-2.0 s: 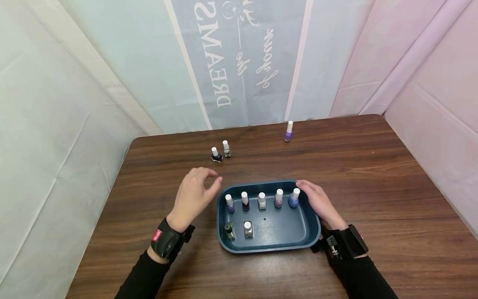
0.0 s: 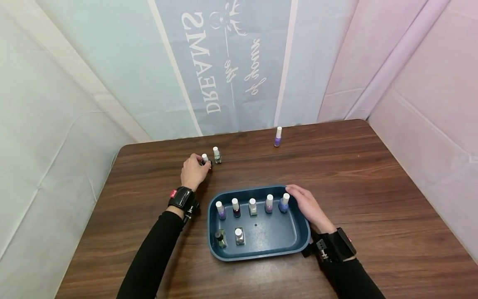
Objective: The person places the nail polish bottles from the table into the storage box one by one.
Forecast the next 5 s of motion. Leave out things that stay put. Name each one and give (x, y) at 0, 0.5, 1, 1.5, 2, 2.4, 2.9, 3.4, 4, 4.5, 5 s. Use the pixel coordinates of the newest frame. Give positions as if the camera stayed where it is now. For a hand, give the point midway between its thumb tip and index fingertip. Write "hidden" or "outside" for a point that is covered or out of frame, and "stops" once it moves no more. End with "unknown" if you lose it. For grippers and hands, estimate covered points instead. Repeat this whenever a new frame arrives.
black nail polish bottle with white cap: (207, 161) (207, 161) (207, 162) (207, 162) (207, 162) (206, 162) (206, 162) (209, 162) (219, 164) (224, 169) (234, 178)
left hand: (207, 161) (207, 161) (207, 162) (207, 162) (207, 163) (206, 163) (206, 163) (210, 163) (220, 165) (225, 170) (235, 180)

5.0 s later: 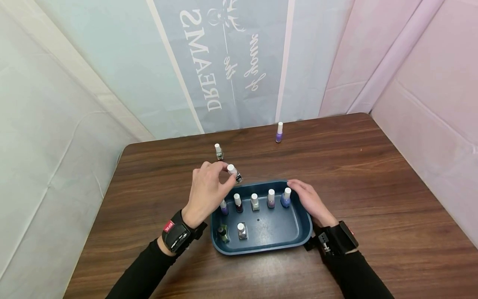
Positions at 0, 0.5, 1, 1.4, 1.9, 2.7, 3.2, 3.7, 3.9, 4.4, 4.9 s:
black nail polish bottle with white cap: (235, 173) (243, 184) (250, 196) (255, 206) (259, 216) (259, 228) stops
left hand: (236, 175) (245, 186) (252, 198) (258, 208) (263, 218) (263, 229) stops

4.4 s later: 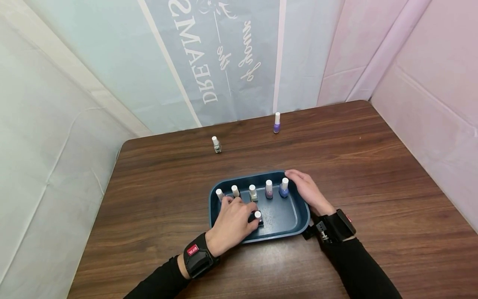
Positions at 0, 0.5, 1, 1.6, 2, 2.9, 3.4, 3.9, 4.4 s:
left hand: (262, 219) (261, 219) (260, 220) (250, 204) (240, 185) (216, 158) (213, 149) (216, 144) (217, 143)

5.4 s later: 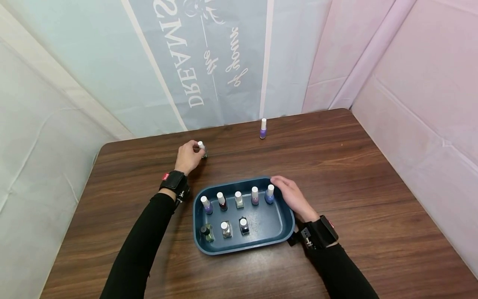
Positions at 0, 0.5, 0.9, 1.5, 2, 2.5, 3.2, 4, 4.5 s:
gray-green nail polish bottle with white cap: (202, 149) (203, 150) (201, 150) (200, 151) (198, 152) (199, 153) (213, 160) (227, 174) (242, 188)
left hand: (204, 148) (204, 148) (203, 149) (200, 151) (199, 151) (200, 154) (214, 160) (228, 174) (243, 188)

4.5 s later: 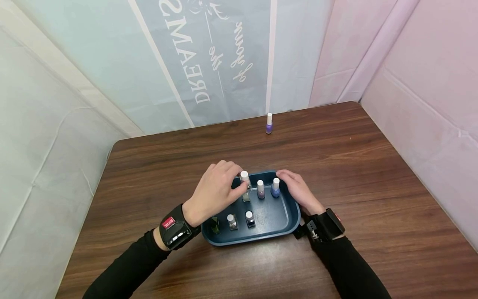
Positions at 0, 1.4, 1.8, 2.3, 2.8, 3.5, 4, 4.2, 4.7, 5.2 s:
gray-green nail polish bottle with white cap: (246, 180) (265, 206) (266, 211) (266, 212) stops
left hand: (248, 181) (270, 208) (271, 213) (270, 215) (270, 216) (268, 217) (268, 215) (268, 214) (269, 206) (267, 183)

